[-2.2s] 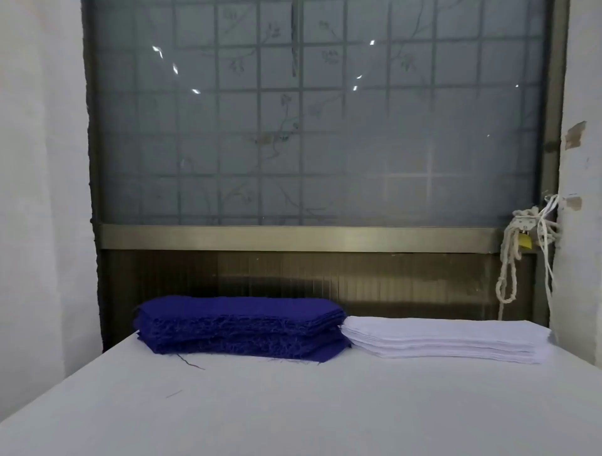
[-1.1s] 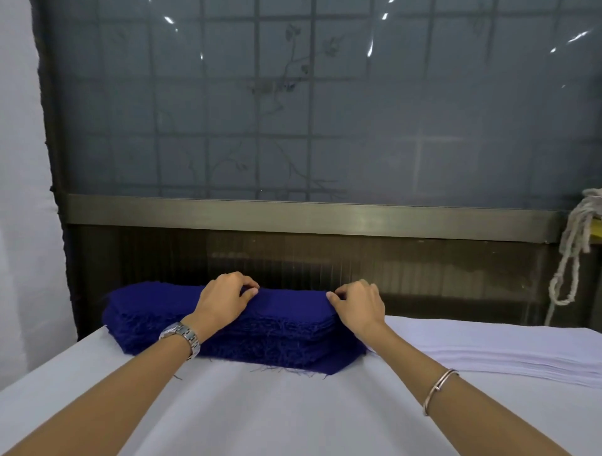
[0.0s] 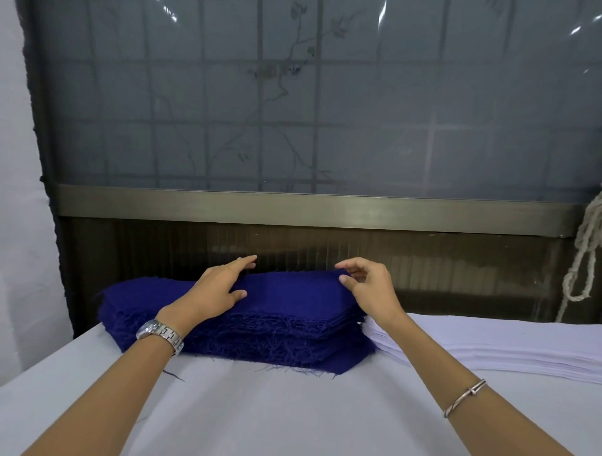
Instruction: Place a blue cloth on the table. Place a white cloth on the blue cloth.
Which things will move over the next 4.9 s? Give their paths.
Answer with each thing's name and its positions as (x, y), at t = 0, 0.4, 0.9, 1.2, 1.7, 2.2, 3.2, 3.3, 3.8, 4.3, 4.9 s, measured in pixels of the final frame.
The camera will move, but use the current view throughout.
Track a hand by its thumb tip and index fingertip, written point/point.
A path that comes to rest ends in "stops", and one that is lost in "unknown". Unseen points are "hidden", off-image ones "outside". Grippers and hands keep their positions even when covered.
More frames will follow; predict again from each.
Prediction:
blue collar-shaped cloth: (237, 294) (239, 291) (269, 286) (318, 331) (381, 441) outside outside outside stops
white collar-shaped cloth: (506, 335) (506, 335) (506, 335) (506, 335) (506, 335) (506, 335) (506, 335) (506, 335) (506, 335) (487, 333) (488, 332)
left hand: (245, 292)/(254, 253) (224, 281)/(226, 264) (215, 261)/(208, 264) (239, 300)/(236, 303) (258, 397)/(257, 401) (278, 418)/(266, 408) (268, 381)/(264, 359) (306, 356)/(291, 349) (405, 349)/(402, 311) (406, 356)/(397, 320) (405, 362)/(400, 319)
right hand: (343, 277)/(336, 265) (343, 273)/(339, 268) (399, 275)/(398, 274) (472, 318)/(468, 316) (554, 432)/(562, 443) (570, 447)/(578, 453) (577, 451)/(590, 452) (568, 420)/(590, 432) outside outside outside

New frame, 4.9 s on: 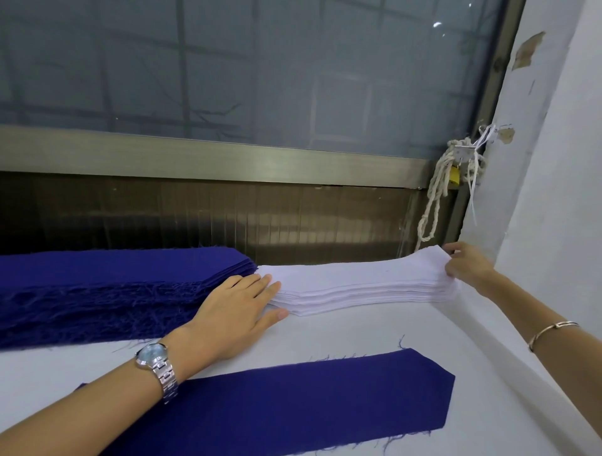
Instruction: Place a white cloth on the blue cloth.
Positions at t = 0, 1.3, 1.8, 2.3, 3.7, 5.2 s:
white collar-shaped cloth: (359, 274) (363, 273) (366, 274) (353, 256) (262, 407) (264, 413)
left hand: (282, 312)/(285, 272) (284, 306)/(284, 275) (281, 292)/(279, 276) (257, 243)/(251, 247) (78, 418)/(61, 418) (90, 418)/outside
right hand: (451, 273)/(445, 253) (466, 266)/(465, 261) (467, 271)/(464, 265) (463, 245)/(464, 242) (422, 358)/(424, 353) (419, 369)/(420, 362)

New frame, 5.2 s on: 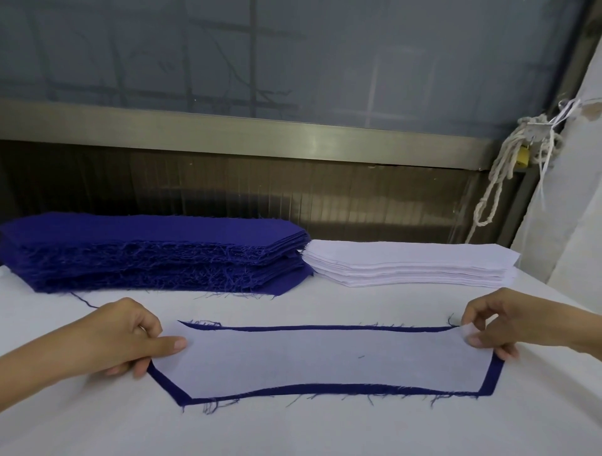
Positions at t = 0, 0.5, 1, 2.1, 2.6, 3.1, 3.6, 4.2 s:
left hand: (187, 343)/(140, 364) (187, 341)/(141, 367) (181, 339)/(141, 363) (177, 347)/(134, 367) (171, 345)/(129, 367) (169, 341)/(136, 348) (256, 272)/(263, 244) (347, 263)/(338, 241)
right hand: (468, 344)/(468, 339) (472, 337)/(479, 341) (472, 339)/(482, 337) (487, 361)/(446, 322) (489, 362)/(447, 324) (469, 337)/(467, 333) (496, 264)/(488, 264) (502, 254)/(492, 248)

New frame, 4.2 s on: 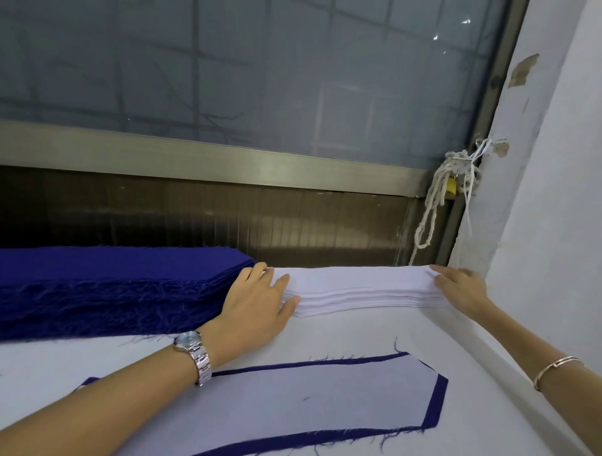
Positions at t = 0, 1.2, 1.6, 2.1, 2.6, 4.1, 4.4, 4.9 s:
white collar-shaped cloth: (359, 279) (362, 277) (365, 275) (367, 276) (365, 265) (266, 405) (267, 403) (273, 399)
left hand: (296, 293)/(287, 269) (280, 281)/(286, 262) (282, 274)/(286, 255) (291, 266)/(289, 259) (272, 247)/(269, 251) (75, 393)/(64, 414) (77, 387)/(72, 403) (79, 382)/(61, 410)
right hand: (440, 275)/(432, 269) (431, 266)/(429, 262) (437, 275)/(443, 271) (435, 264)/(434, 266) (446, 260)/(451, 261) (410, 376)/(415, 373) (408, 366)/(414, 372) (406, 363)/(412, 366)

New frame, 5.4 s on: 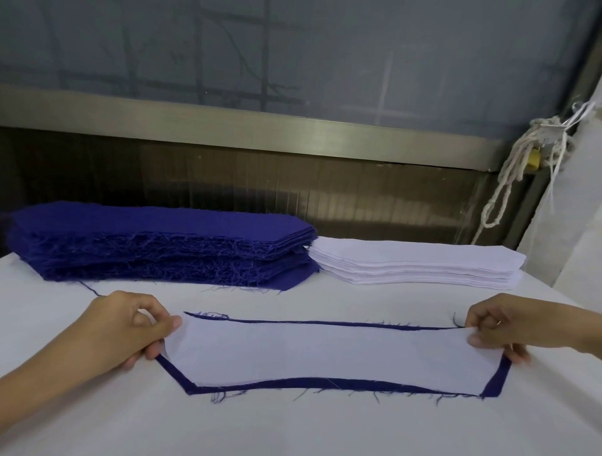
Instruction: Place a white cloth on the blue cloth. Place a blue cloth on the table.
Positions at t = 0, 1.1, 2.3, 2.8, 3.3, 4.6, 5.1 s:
blue collar-shaped cloth: (164, 222) (164, 222) (164, 222) (174, 223) (172, 224) (197, 209) (224, 211)
left hand: (180, 318)/(165, 335) (165, 312)/(138, 327) (134, 208)/(135, 207) (132, 209)/(131, 201) (132, 214)/(137, 207) (87, 214)/(103, 193) (97, 194)/(110, 191)
right hand: (467, 340)/(475, 344) (474, 337)/(484, 339) (297, 219)/(295, 225) (289, 221)/(293, 227) (283, 223)/(282, 226) (293, 209)/(284, 202) (353, 190)/(350, 182)

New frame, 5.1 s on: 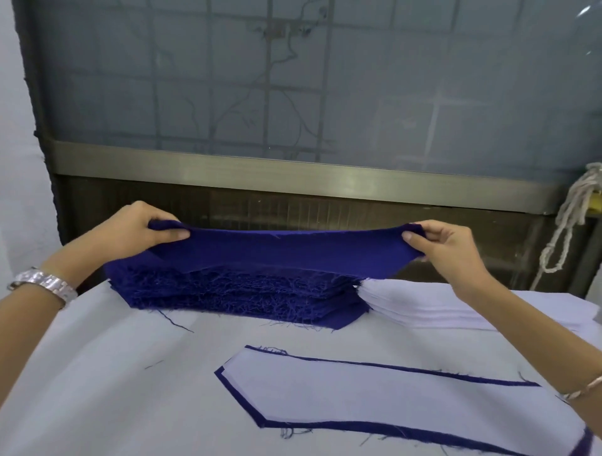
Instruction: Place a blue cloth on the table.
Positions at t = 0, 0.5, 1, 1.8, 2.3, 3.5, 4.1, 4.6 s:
blue collar-shaped cloth: (282, 251) (369, 316) (388, 387) (393, 399) (392, 399) (391, 399) (391, 399) (397, 403)
left hand: (184, 236)/(193, 233) (242, 280)/(231, 295) (248, 350)/(244, 365) (250, 365)/(230, 381) (253, 370)/(226, 382) (263, 355)/(225, 358) (259, 373)/(232, 371) (252, 362)/(242, 371)
right hand: (405, 234)/(402, 227) (519, 315)/(508, 316) (548, 387)/(523, 376) (540, 395)/(529, 393) (546, 397)/(541, 403) (537, 398)/(563, 402) (536, 401)/(549, 404) (548, 406)/(550, 416)

